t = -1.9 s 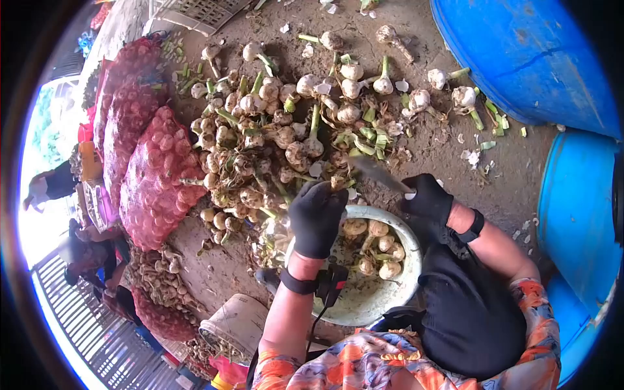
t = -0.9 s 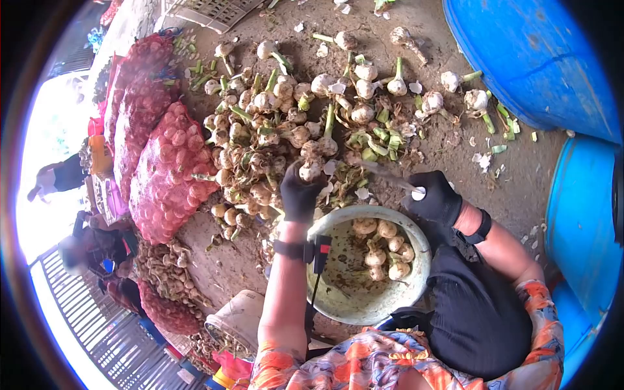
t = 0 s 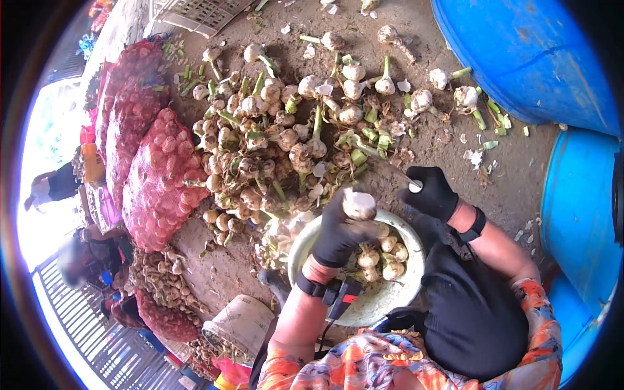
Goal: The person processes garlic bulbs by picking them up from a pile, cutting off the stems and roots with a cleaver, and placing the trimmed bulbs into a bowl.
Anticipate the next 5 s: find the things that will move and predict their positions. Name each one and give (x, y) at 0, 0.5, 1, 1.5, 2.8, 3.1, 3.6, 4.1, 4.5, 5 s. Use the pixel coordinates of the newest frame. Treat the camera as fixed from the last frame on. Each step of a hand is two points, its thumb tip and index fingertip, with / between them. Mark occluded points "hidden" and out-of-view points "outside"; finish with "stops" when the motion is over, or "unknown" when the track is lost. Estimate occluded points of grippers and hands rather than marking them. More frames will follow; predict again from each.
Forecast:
steel cleaver: (388, 167) (384, 145) (381, 164) (380, 157) (397, 163) (389, 157) (368, 179) (378, 167) (381, 165) (375, 169)
garlic bulb: (359, 205) (349, 214) (381, 266) hidden hidden hidden hidden hidden hidden hidden
garlic bulb: (300, 155) (300, 155) (300, 155) (310, 160) (351, 209) (342, 199) (348, 216) (377, 244) stops
garlic bulb: hidden hidden hidden hidden (301, 165) (301, 165) (301, 165) (297, 166) (296, 166) (317, 159)
left hand: (373, 217)/(368, 195) (362, 213)/(359, 208) (320, 198)/(306, 176) (331, 171)/(311, 146) (372, 215)/(371, 201) (335, 201)/(358, 183) (364, 220)/(358, 205) (316, 175)/(297, 157) (315, 185)/(303, 154) (323, 177)/(311, 149)
right hand: (399, 192)/(406, 185) (394, 190)/(395, 179) (400, 197)/(400, 187) (395, 189)/(398, 181) (404, 192)/(410, 185) (385, 217)/(387, 198) (392, 212)/(390, 200) (397, 197)/(395, 188) (398, 198)/(396, 189) (396, 190)/(400, 184)

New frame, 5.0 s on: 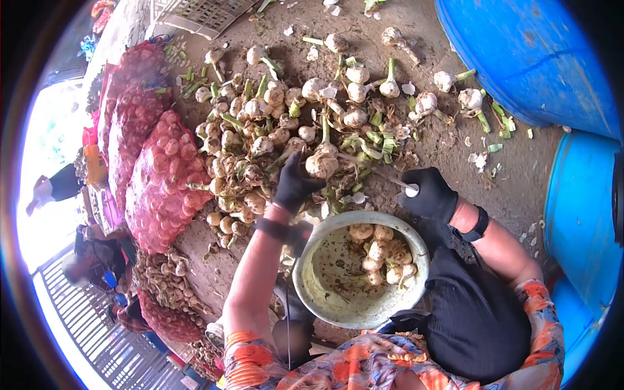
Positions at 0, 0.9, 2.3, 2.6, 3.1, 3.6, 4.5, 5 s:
steel cleaver: (380, 174) (363, 202) (401, 153) (408, 143) (389, 197) (398, 155) (375, 214) (412, 153)
garlic bulb: (322, 164) (364, 174) (346, 179) (368, 238) (368, 230) (349, 282) hidden hidden
garlic bulb: (327, 148) (327, 148) (327, 148) (327, 148) (327, 148) (323, 141) (379, 185) (377, 194)
left hand: (328, 181)/(315, 154) (368, 196)/(353, 161) (329, 190)/(352, 160) (364, 212)/(383, 212) (379, 204)/(380, 202) (335, 142)/(325, 143) (397, 205)/(377, 164) (395, 233)/(372, 167)
right hand: (401, 195)/(405, 189) (398, 202)/(404, 196) (396, 208)/(398, 203) (411, 200)/(411, 185) (407, 212)/(407, 204) (412, 192)/(410, 181) (410, 203)/(414, 193) (431, 171)/(435, 166)

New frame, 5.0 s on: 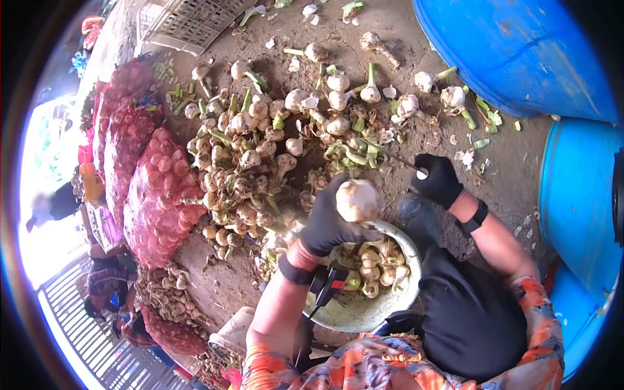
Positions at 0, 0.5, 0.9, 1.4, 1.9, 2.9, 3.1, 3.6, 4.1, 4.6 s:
steel cleaver: (394, 157) (410, 137) (389, 153) (383, 164) (360, 189) (383, 167) (386, 166) (372, 188) (389, 147) (383, 155)
garlic bulb: (358, 200) (356, 221) (354, 224) (349, 268) (349, 268) hidden hidden hidden hidden hidden
garlic bulb: (286, 163) (286, 163) (286, 163) (285, 163) (311, 168) (365, 230) (353, 203) (356, 220) (345, 193) (354, 220)
left hand: (375, 237)/(352, 175) (368, 207)/(368, 195) (371, 218)/(373, 217) (303, 171)/(288, 159) (325, 183)/(313, 165) (377, 256)/(373, 211) (371, 231)/(358, 191) (378, 240)/(378, 222) (366, 204)/(360, 182) (364, 216)/(357, 210)
right hand: (414, 173)/(418, 168) (402, 196)/(401, 182) (397, 195)/(403, 184) (402, 192)/(404, 184) (391, 196)/(392, 187) (409, 179)/(410, 176) (400, 192)/(407, 187) (402, 191)/(405, 187) (386, 204)/(385, 190) (392, 200)/(396, 189)

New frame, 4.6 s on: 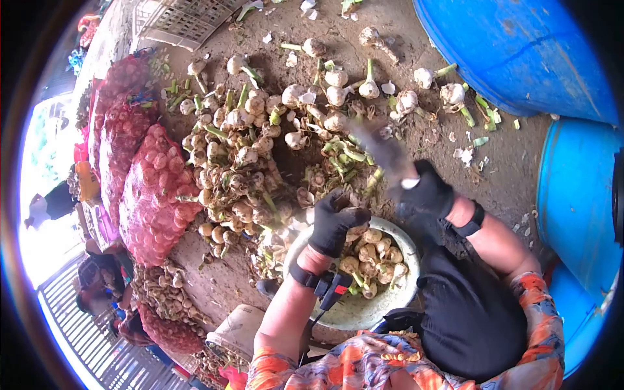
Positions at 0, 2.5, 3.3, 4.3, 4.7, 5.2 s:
steel cleaver: (382, 152) (402, 138) (398, 142) (360, 197) (369, 211) (410, 139)
garlic bulb: (353, 218) (396, 246) stops
garlic bulb: (295, 140) (358, 208) hidden hidden hidden hidden
garlic bulb: (334, 122) (334, 122) (339, 116) (356, 168) (373, 179) (365, 187)
left hand: (362, 214)/(356, 208) (355, 187)/(368, 180) (343, 150)/(350, 131) (367, 191)/(343, 154) (382, 202)/(383, 174) (384, 224)/(377, 187)
right hand: (391, 197)/(395, 186) (397, 192)/(398, 181) (410, 180)/(410, 169) (397, 192)/(403, 185) (401, 202)/(403, 187) (416, 173)/(417, 166)

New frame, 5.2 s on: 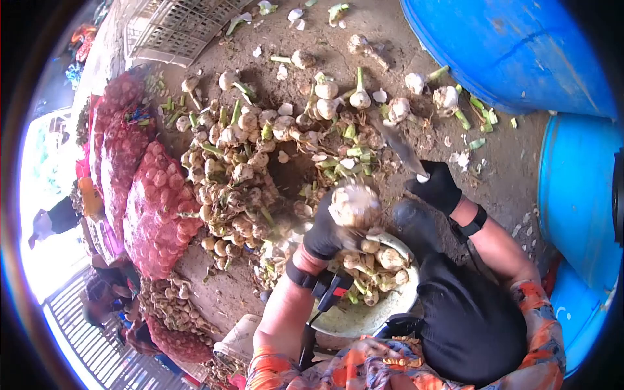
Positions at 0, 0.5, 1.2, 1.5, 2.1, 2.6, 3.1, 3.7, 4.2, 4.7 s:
steel cleaver: (402, 149) (402, 139) (382, 178) (383, 155) (342, 202) (355, 217) (387, 170) (397, 139) (391, 146) (381, 167)
garlic bulb: (353, 206) (357, 227) (357, 252) hidden hidden hidden hidden hidden hidden hidden
garlic bulb: (284, 128) (284, 128) (284, 128) (283, 126) (335, 176) (346, 194) (322, 177) (350, 208) (358, 227) (374, 252)
left hand: (374, 240)/(368, 202) (348, 209)/(366, 201) (353, 235)/(360, 215) (293, 121)/(289, 126) (337, 191)/(325, 162) (365, 228)/(364, 202) (301, 186)/(332, 162) (362, 204)/(368, 195) (359, 215)/(361, 201) (328, 189)/(321, 166)
right hand: (409, 184)/(410, 176) (395, 196)/(393, 183) (405, 204)/(405, 196) (401, 188)/(399, 177) (384, 190)/(384, 184) (392, 195)/(388, 189) (395, 206)/(399, 199) (396, 186)/(395, 177) (399, 187)/(402, 181) (399, 197)/(399, 186)

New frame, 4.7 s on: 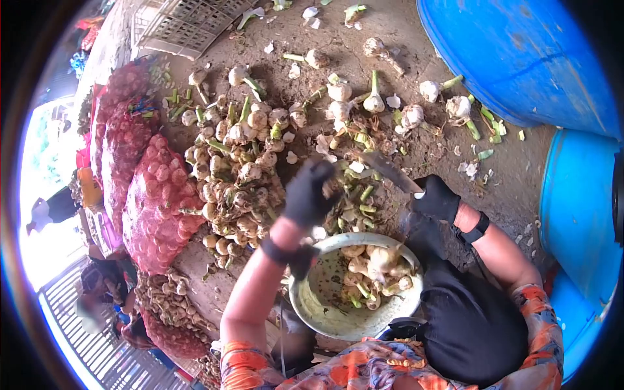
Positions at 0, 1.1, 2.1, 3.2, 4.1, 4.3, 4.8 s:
steel cleaver: (393, 174) (354, 209) (391, 156) (359, 186) (308, 256) (309, 272) (355, 185)
garlic bulb: (298, 117) (340, 185) (350, 213) (341, 274) hidden hidden hidden
garlic bulb: hidden hidden hidden hidden (274, 232) (305, 240) (314, 245)
left hand: (341, 194)/(334, 170) (360, 204)/(339, 173) (332, 205)/(357, 207) (350, 271)/(342, 252) (290, 236)/(270, 216) (326, 257)/(313, 230) (333, 261)/(324, 237)
right hand: (410, 205)/(410, 193) (391, 208)/(395, 202) (389, 211)/(386, 199) (381, 218)/(382, 206) (341, 248)/(347, 242) (347, 253)/(346, 246) (374, 215)/(379, 209)

